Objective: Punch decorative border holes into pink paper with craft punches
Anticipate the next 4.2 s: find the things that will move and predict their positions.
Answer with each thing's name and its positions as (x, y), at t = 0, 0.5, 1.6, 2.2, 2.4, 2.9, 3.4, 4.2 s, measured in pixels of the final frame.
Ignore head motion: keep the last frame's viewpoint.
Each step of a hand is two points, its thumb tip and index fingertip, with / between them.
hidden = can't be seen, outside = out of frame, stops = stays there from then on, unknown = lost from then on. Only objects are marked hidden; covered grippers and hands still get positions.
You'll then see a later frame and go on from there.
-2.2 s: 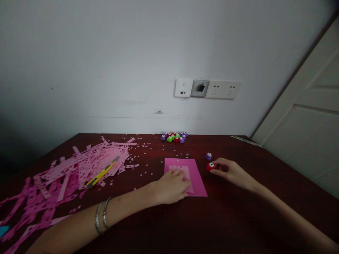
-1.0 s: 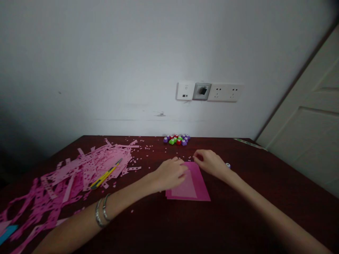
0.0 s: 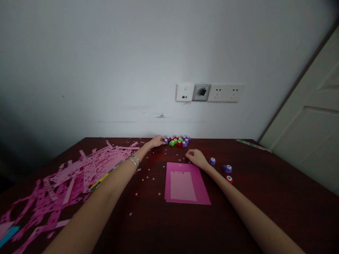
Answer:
purple craft punch: (166, 140) (168, 139) (184, 159) (187, 166) stops
left hand: (167, 145)/(166, 144) (169, 141)/(168, 140) (184, 164)/(185, 160) (186, 171)/(186, 166) (186, 170)/(186, 165) (177, 177)/(176, 172) (176, 176)/(176, 174) (176, 171)/(178, 173)
right hand: (187, 155)/(187, 158) (187, 155)/(187, 158) (187, 164)/(186, 160) (189, 170)/(188, 166) (190, 170)/(190, 165) (194, 172)/(193, 172) (193, 172)/(191, 171) (191, 173)/(194, 177)

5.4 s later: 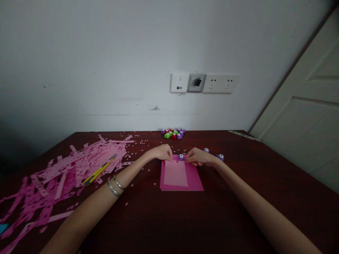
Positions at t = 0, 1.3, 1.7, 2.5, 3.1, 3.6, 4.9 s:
left hand: (171, 161)/(172, 162) (171, 161)/(173, 162) (171, 161)/(173, 162) (172, 161)/(173, 162) (172, 161)/(172, 162) (172, 159)/(171, 161) (182, 176)/(173, 163)
right hand: (186, 161)/(192, 164) (187, 161)/(189, 164) (186, 161)/(192, 164) (186, 161)/(192, 164) (186, 160)/(192, 163) (186, 158)/(190, 161) (182, 151)/(181, 155)

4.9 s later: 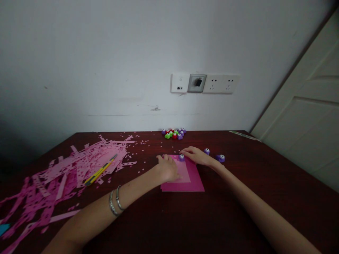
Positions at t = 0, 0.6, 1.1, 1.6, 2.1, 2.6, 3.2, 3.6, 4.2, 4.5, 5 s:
purple craft punch: (182, 157) (182, 157) (182, 157) (182, 158) (182, 158) (181, 158) (182, 159) (182, 158) (182, 157) (181, 157) (185, 151)
left hand: (183, 176)/(174, 164) (179, 159)/(173, 161) (182, 154)/(178, 158) (184, 158)/(178, 159) (183, 158)/(178, 160) (182, 158)/(178, 160) (181, 159)/(178, 160) (183, 158)/(177, 160) (175, 166)/(177, 162) (177, 180)/(181, 168) (177, 180)/(182, 168)
right hand: (182, 152)/(181, 155) (184, 153)/(186, 156) (184, 155)/(190, 159) (185, 156)/(190, 159) (184, 156)/(191, 160) (184, 156)/(191, 160) (183, 157)/(191, 160) (184, 157)/(191, 160) (185, 159)/(182, 154) (184, 160)/(180, 156) (186, 153)/(185, 150)

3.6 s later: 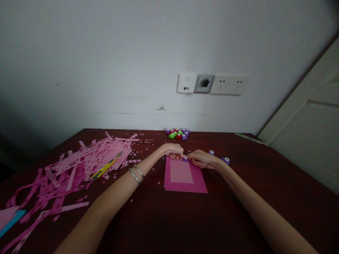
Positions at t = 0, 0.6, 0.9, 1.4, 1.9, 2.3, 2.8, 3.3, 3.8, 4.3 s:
purple craft punch: (185, 159) (185, 157) (185, 157) (189, 151) (217, 144) (219, 146) stops
left hand: (186, 159)/(181, 160) (179, 167)/(180, 162) (180, 180)/(184, 168) (179, 180)/(185, 168) (180, 180)/(184, 168) (182, 180)/(184, 169) (185, 176)/(187, 164) (171, 139)/(168, 139) (174, 137)/(168, 137) (176, 137)/(173, 138)
right hand: (187, 157)/(194, 161) (189, 159)/(186, 154) (187, 161)/(183, 156) (190, 154)/(189, 151) (216, 145)/(219, 146) (218, 148)/(221, 149) (216, 139)/(217, 138) (185, 145)/(183, 145) (181, 145)/(178, 146) (182, 143)/(181, 139)

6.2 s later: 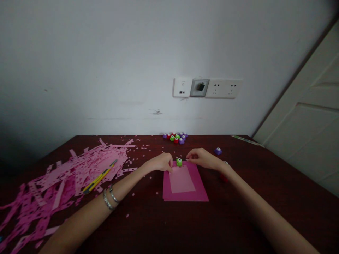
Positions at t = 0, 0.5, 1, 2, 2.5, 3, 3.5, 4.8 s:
light pink paper sheet: (181, 179) (176, 161) (189, 169) (188, 181) (189, 178) (189, 177) (190, 176) (188, 173)
left hand: (171, 172)/(170, 171) (171, 156)/(168, 153) (173, 156)/(173, 157) (176, 170)/(175, 172) (175, 168)/(175, 170) (175, 166)/(175, 169) (175, 166)/(175, 169) (170, 160)/(179, 159)
right hand: (188, 159)/(187, 160) (188, 159)/(184, 157) (186, 154)/(184, 157) (190, 168)/(191, 171) (191, 166)/(192, 169) (191, 165)/(192, 169) (191, 164)/(192, 168) (191, 162)/(192, 166)

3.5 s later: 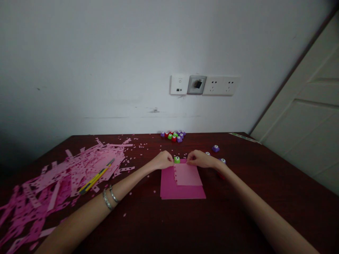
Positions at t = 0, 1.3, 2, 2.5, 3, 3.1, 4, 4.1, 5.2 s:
left hand: (173, 164)/(173, 167) (168, 159)/(177, 157) (168, 158)/(177, 157) (167, 159)/(177, 158) (168, 158)/(173, 159) (169, 158)/(172, 160) (173, 160)/(172, 161) (172, 159)/(172, 161) (178, 158)/(172, 161)
right hand: (189, 162)/(190, 166) (189, 160)/(190, 164) (187, 160)/(187, 163) (186, 160)/(187, 162) (186, 159)/(188, 162) (186, 159)/(188, 162) (185, 159)/(188, 162) (185, 158)/(188, 162) (178, 159)/(186, 161)

